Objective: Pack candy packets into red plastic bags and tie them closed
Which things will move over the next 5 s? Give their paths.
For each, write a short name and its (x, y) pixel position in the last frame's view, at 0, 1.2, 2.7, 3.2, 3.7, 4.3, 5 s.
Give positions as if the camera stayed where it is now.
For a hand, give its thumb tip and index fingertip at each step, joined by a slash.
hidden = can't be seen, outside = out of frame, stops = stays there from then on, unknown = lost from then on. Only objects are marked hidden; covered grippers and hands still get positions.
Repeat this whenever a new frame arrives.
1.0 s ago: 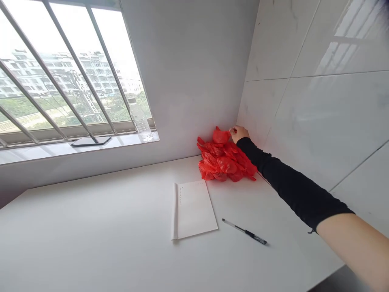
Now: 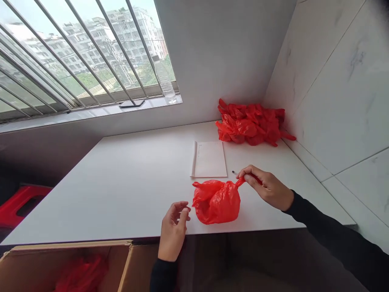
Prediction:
red plastic bag with candy packets: (217, 202) (219, 204) (217, 208) (216, 222) (215, 224) (219, 218) (218, 215)
left hand: (190, 205)/(189, 204) (207, 197)/(207, 192) (165, 187)/(175, 185) (194, 208)/(199, 203) (193, 222)/(189, 205) (195, 195)/(193, 188) (192, 203)/(185, 201)
right hand: (245, 176)/(240, 179) (230, 195)/(227, 180) (280, 213)/(287, 194) (232, 216)/(229, 201) (231, 222)/(230, 223) (216, 200)/(219, 203) (220, 201)/(224, 206)

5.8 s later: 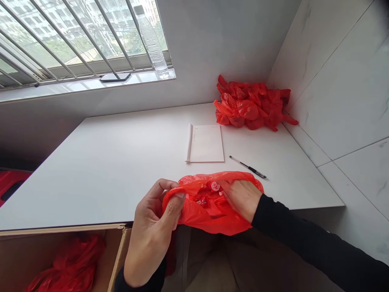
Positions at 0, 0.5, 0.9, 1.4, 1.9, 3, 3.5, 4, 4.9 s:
red plastic bag with candy packets: (214, 204) (216, 203) (216, 204) (216, 205) (218, 203) (263, 242) (249, 249) (250, 272) (227, 206)
left hand: (182, 191)/(179, 197) (186, 191)/(189, 194) (183, 191)/(184, 210) (180, 192)/(185, 177) (184, 188)/(190, 182) (192, 198)/(208, 229) (223, 213)/(222, 192) unknown
right hand: (227, 191)/(222, 189) (236, 191)/(231, 193) (243, 200)/(234, 198) (217, 209)/(205, 187) (235, 207)/(234, 209) (266, 181)/(251, 159) unknown

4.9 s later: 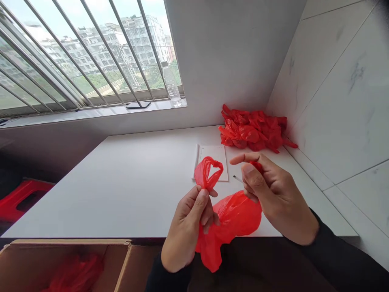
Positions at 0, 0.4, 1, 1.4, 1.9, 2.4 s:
red plastic bag with candy packets: (230, 217) (226, 214) (223, 215) (224, 212) (222, 213) (221, 218)
right hand: (241, 168)/(231, 168) (214, 219)/(203, 196) (227, 192)/(216, 181) (220, 189)/(209, 183) (218, 194)/(225, 204) (218, 189)/(219, 193)

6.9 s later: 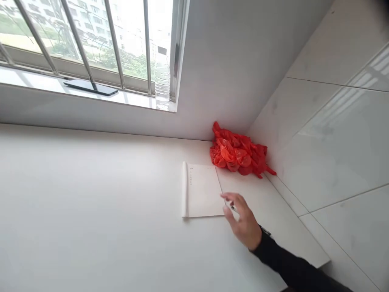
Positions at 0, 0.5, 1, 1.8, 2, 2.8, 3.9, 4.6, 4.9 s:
translucent red plastic bag with candy packets: (227, 154) (238, 150) (290, 225) outside outside outside hidden outside outside
right hand: (225, 209)/(220, 199) (239, 155)/(238, 154) (279, 196)/(270, 199) (276, 271)/(270, 270) (281, 255)/(277, 252) outside unknown

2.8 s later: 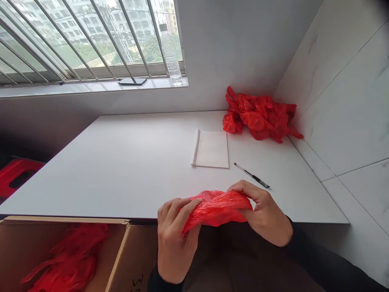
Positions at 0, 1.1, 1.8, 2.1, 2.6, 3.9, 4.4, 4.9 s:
translucent red plastic bag with candy packets: (216, 208) (231, 186) (218, 188) (220, 191) (219, 201) (212, 199) stops
left hand: (195, 214)/(203, 205) (195, 197)/(192, 195) (203, 194)/(194, 183) (200, 190)/(189, 180) (202, 181)/(197, 181) unknown
right hand: (233, 202)/(228, 200) (315, 253)/(301, 241) (236, 203)/(228, 205) (236, 210)/(241, 221) (239, 206)/(235, 207) (221, 191)/(217, 191) (218, 185)/(222, 192) (223, 205)/(216, 192)

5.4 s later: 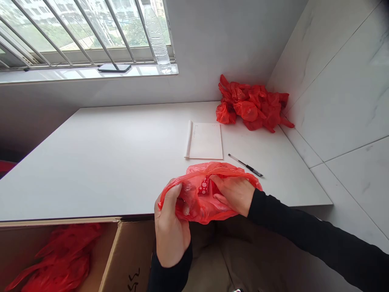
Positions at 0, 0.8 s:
translucent red plastic bag with candy packets: (205, 194) (214, 192)
left hand: (182, 183)/(182, 200) (192, 183)/(192, 197)
right hand: (217, 193)/(214, 180) (241, 190)/(233, 185)

